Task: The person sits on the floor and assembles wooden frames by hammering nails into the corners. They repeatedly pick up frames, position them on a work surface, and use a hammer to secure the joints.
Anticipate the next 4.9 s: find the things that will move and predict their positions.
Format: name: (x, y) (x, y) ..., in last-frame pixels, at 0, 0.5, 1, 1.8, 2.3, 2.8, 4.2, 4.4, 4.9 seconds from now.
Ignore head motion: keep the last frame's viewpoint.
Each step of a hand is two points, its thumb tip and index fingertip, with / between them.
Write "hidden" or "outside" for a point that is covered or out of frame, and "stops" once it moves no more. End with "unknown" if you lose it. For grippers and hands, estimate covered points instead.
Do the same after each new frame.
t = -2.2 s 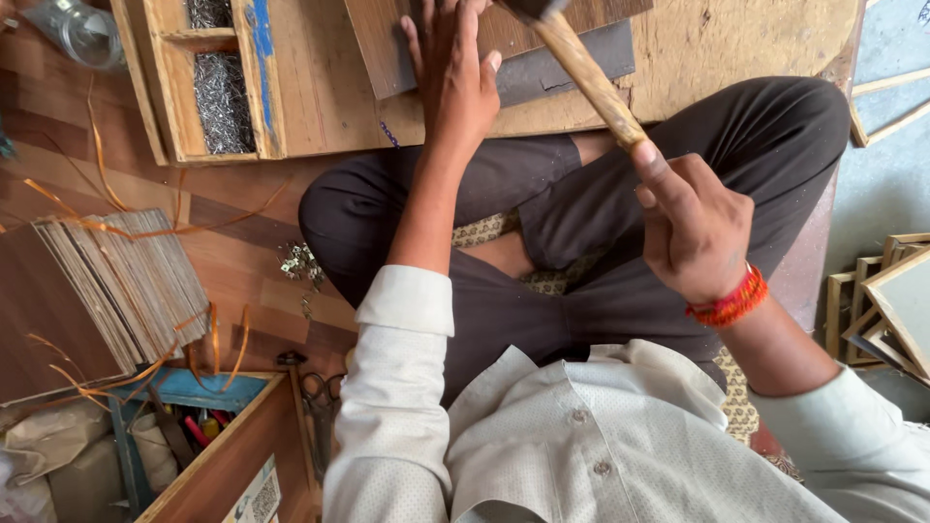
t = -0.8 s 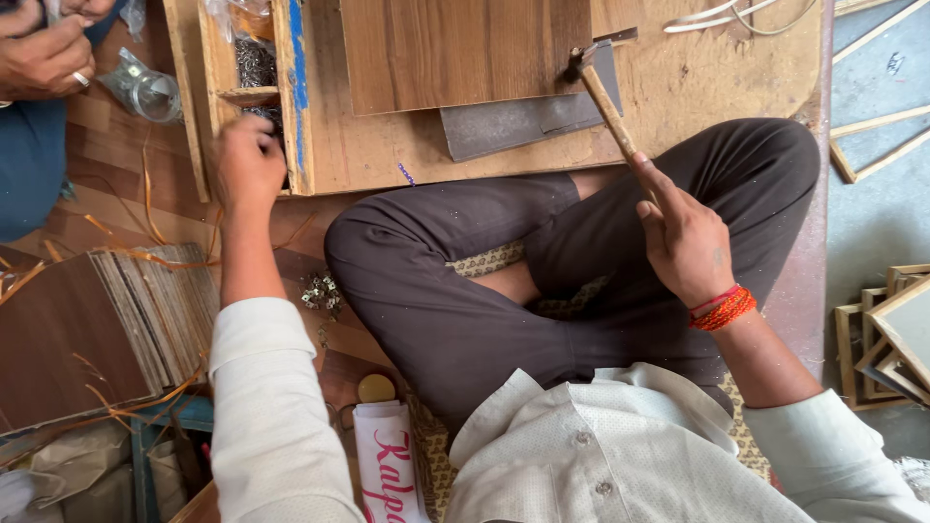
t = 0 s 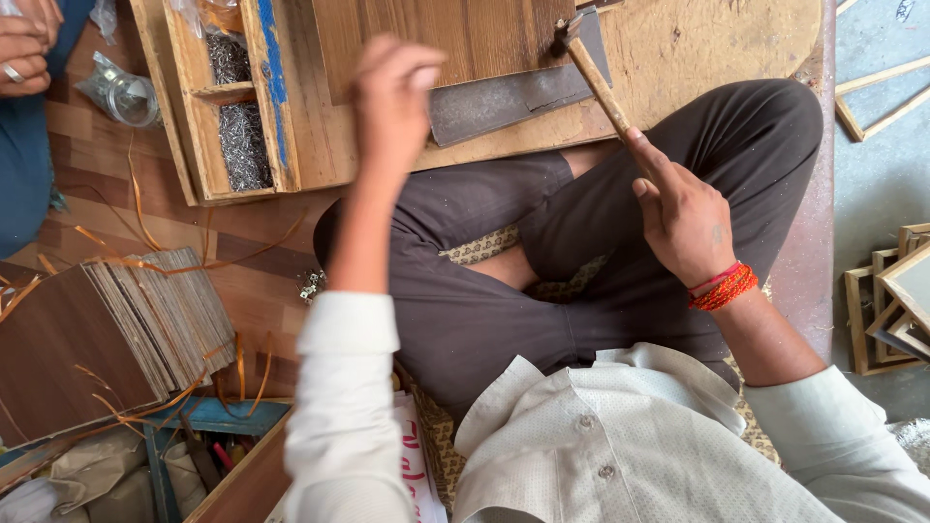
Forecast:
wooden-handled hammer: (613, 113) (618, 110) (619, 112) (644, 151) (644, 121) (628, 127) (608, 139) (592, 109) (584, 113)
wooden frame with brown backing board: (443, 22) (443, 22) (443, 22) (443, 22) (442, 2) (499, 5) (491, 35) (495, 31) (494, 2)
left hand: (426, 69)/(429, 68) (544, 60)/(532, 59) (543, 62)/(533, 60) (524, 63)/(530, 9) (575, 58)/(544, 19) (417, 121)/(418, 98) (504, 61)/(491, 61) (501, 63)/(492, 62) (500, 68)/(490, 70)
right hand: (639, 187)/(632, 129) (650, 187)/(645, 129) (650, 190)/(650, 135) (648, 194)/(644, 151) (654, 203)/(666, 149) (643, 202)/(648, 149) (630, 207)/(629, 156) (624, 190)/(622, 137) (616, 183)/(608, 123)

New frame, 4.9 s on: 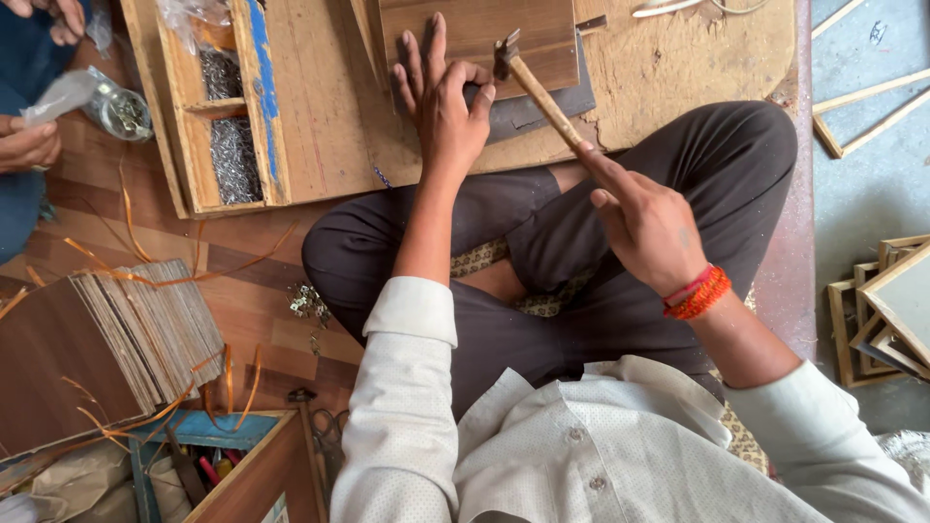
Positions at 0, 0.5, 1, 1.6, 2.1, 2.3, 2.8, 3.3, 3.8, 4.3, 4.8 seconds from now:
wooden-handled hammer: (567, 134) (611, 127) (556, 135) (616, 275) stops
wooden frame with brown backing board: (480, 26) (478, 31) (478, 31) outside outside outside outside outside outside outside outside
left hand: (488, 88)/(478, 89) (465, 94)/(466, 44) (467, 95)/(457, 39) (452, 72)/(463, 43) (320, 204)/(295, 169) (285, 282)/(259, 269) (280, 289)/(277, 292) outside outside outside outside
right hand: (598, 201)/(588, 144) (608, 188)/(605, 147) (594, 202)/(586, 154) (667, 299)/(657, 267) unknown

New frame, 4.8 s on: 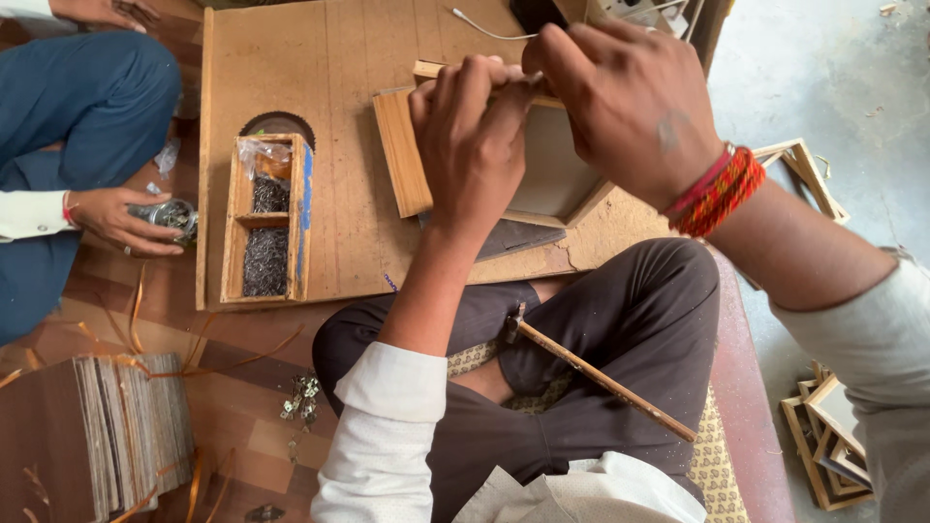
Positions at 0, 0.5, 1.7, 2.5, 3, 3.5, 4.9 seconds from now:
wooden-handled hammer: (599, 376) (599, 376) (566, 372) (516, 316) (504, 325) (523, 306) (547, 259)
wooden frame with brown backing board: (538, 153) (521, 145) (446, 179) (455, 183) stops
left hand: (518, 88)/(524, 79) (451, 123)/(444, 88) (278, 228)/(272, 228) (456, 204)/(457, 202) (459, 209)/(457, 208) (460, 204)/(457, 202) (460, 226)/(462, 184)
right hand: (550, 88)/(545, 54) (578, 110)/(572, 40) (573, 400)/(556, 349) (543, 356)/(521, 319) (539, 369)/(520, 329) (546, 353)/(540, 315) (574, 306)/(565, 270)

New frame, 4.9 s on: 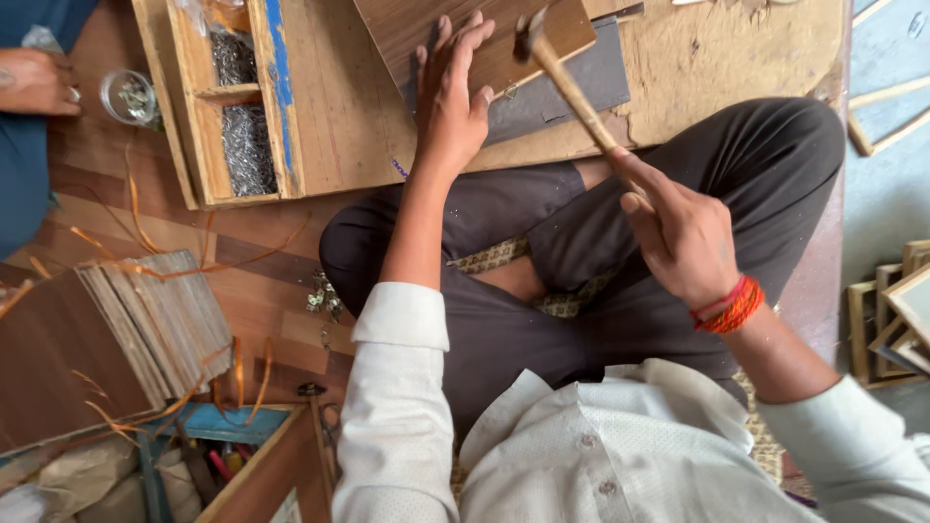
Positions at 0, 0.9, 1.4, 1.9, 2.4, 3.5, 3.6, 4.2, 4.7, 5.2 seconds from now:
wooden-handled hammer: (599, 134) (585, 163) (632, 300) (631, 284) stops
wooden frame with brown backing board: (472, 29) (476, 29) outside (825, 109) outside outside stops
open rectangular wooden frame: hidden hidden hidden hidden hidden outside outside outside outside (449, 1)
left hand: (484, 90)/(485, 26) (490, 88)/(480, 19) (446, 90)/(398, 60) (826, 293)/(834, 192) (690, 188)/(679, 124) (553, 103)/(549, 80) (559, 106)/(556, 82) (508, 105)/(529, 84) (312, 104)/(313, 78) (382, 134)/(374, 118)
right hand: (631, 204)/(626, 157) (620, 233)/(609, 182) (656, 295)/(663, 255) outside outside outside outside outside outside (622, 28)/(624, 7)

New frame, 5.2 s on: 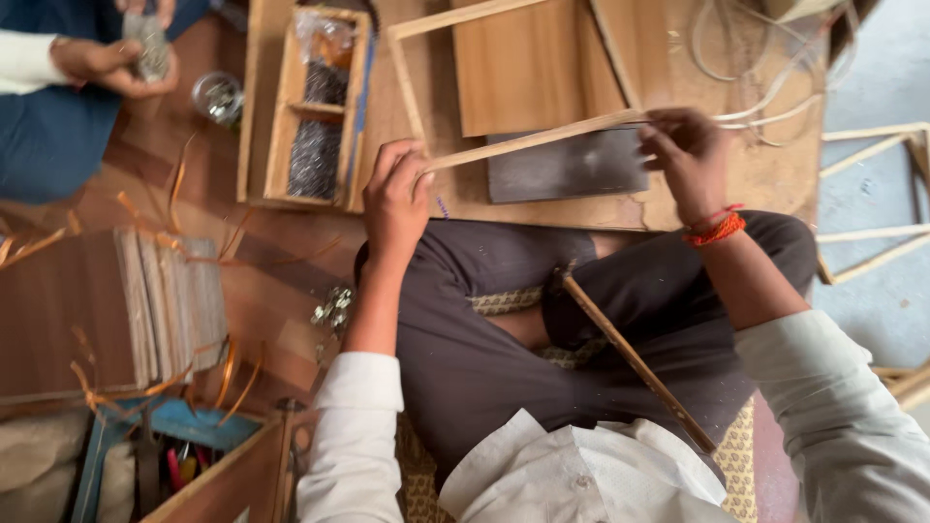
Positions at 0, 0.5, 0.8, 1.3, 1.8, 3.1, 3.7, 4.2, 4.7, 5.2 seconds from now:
wooden-handled hammer: (632, 359) (632, 359) (632, 359) (632, 359) (632, 359) (632, 359) (632, 359) (609, 336) (681, 255) (679, 233)
open rectangular wooden frame: (511, 80) (514, 81) (510, 82) (511, 83) (520, 98) hidden hidden hidden hidden hidden
reddish-brown backing board: (61, 317) (61, 317) (66, 329) (47, 338) (316, 199) (498, 88) (502, 89) (499, 94) (506, 101) (506, 102)
left hand: (429, 172)/(427, 156) (153, 297)/(96, 321) (96, 359)/(74, 384) (84, 407)/(99, 406) (441, 264)/(448, 268) (408, 173)/(402, 159) (317, 170)/(318, 164) (377, 130)/(373, 117) (533, 139)/(534, 137) (582, 145)/(577, 143)
right hand: (646, 132)/(649, 117) (626, 147)/(624, 147) (624, 149)/(618, 149) (629, 155)/(626, 150) (523, 227)/(515, 177) (604, 164)/(606, 156) (609, 166)/(612, 157) (612, 369)/(597, 304) (675, 309)/(693, 261) (671, 283)/(695, 230)

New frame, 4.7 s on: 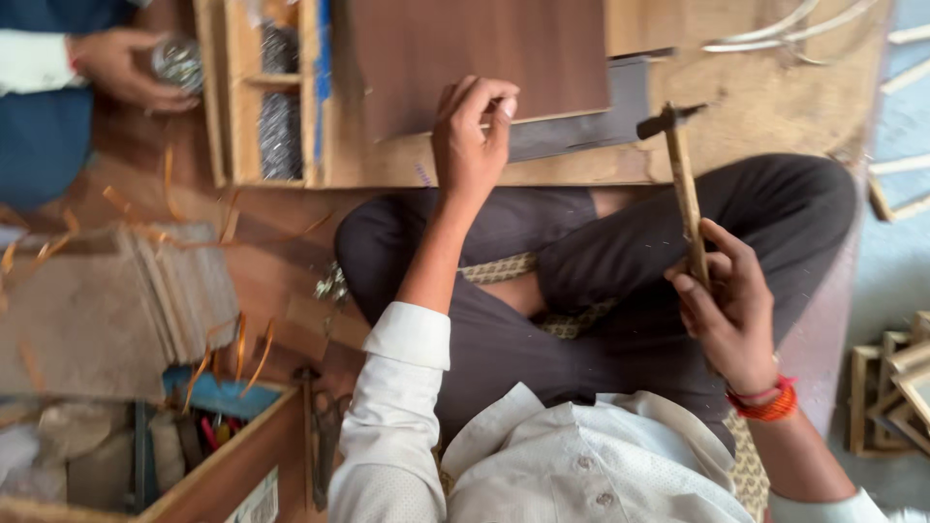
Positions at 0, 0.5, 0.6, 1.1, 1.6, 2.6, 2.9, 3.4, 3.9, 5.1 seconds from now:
wooden-handled hammer: (689, 218) (682, 196) (694, 173) (649, 164) (722, 170) (639, 174) (639, 154) (586, 149) stops
reddish-brown backing board: (480, 51) (483, 50) (479, 56) (469, 55) (471, 62) (470, 45) (527, 49) (574, 42) stops
left hand: (508, 97)/(510, 95) (571, 96)/(563, 95) (576, 100)/(566, 97) (578, 112)/(566, 105) (557, 106)/(565, 90) (448, 143)/(444, 111) (441, 140)/(435, 118) (394, 113)/(381, 85) (287, 131)/(281, 131) (353, 101)/(353, 95)
right hand: (680, 280)/(703, 224) (672, 254)/(702, 192) (682, 247)/(717, 184) (665, 234)/(661, 184) (692, 226)/(712, 178) (653, 243)/(652, 186) (649, 221)/(650, 163) (612, 213)/(600, 157) stops

